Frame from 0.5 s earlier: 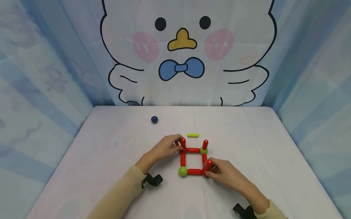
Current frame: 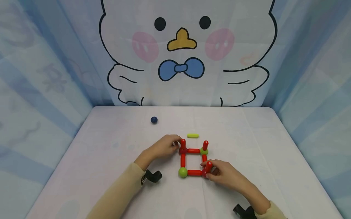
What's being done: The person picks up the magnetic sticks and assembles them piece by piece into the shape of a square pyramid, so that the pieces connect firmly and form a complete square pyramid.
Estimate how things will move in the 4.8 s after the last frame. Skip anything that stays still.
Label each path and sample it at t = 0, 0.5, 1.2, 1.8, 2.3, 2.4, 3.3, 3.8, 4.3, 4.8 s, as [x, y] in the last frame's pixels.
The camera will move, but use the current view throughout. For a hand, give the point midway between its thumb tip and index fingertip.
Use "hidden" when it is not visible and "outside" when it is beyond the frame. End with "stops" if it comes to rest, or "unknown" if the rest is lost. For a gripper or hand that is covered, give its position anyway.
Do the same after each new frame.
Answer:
yellow-green magnetic stick: [193, 136] [193, 136] [177, 138] [171, 144] [180, 158] [181, 160] [185, 163] [188, 162] stops
red magnetic stick: [208, 167] [208, 167] [208, 167] [208, 167] [208, 167] [208, 167] [207, 164] [201, 161] stops
left hand: [182, 144] [185, 139] [176, 139] [172, 141] [182, 155] [183, 157] [186, 162] [190, 160] [183, 146] [184, 143]
right hand: [203, 171] [204, 171] [203, 171] [203, 169] [202, 168] [202, 168] [209, 163] [202, 161] [209, 151] [206, 143]

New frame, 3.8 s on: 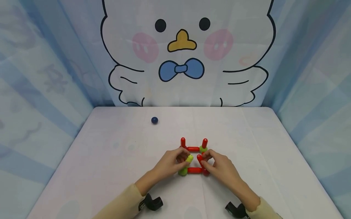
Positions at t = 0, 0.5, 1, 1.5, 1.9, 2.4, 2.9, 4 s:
red magnetic stick: [183, 142] [183, 142] [184, 142] [187, 148] [188, 150] [189, 150] [189, 150] hidden
red magnetic stick: [205, 144] [205, 144] [204, 143] [202, 148] [201, 150] stops
dark blue magnetic ball: [155, 120] [155, 120] [155, 120] [155, 120] [155, 120] [155, 120] [156, 125] [195, 147]
left hand: [191, 160] [183, 145] [185, 142] [189, 147] [189, 150] [173, 134] [161, 123] [196, 147]
right hand: [203, 160] [209, 150] [206, 143] [203, 149] [202, 151] [207, 156] stops

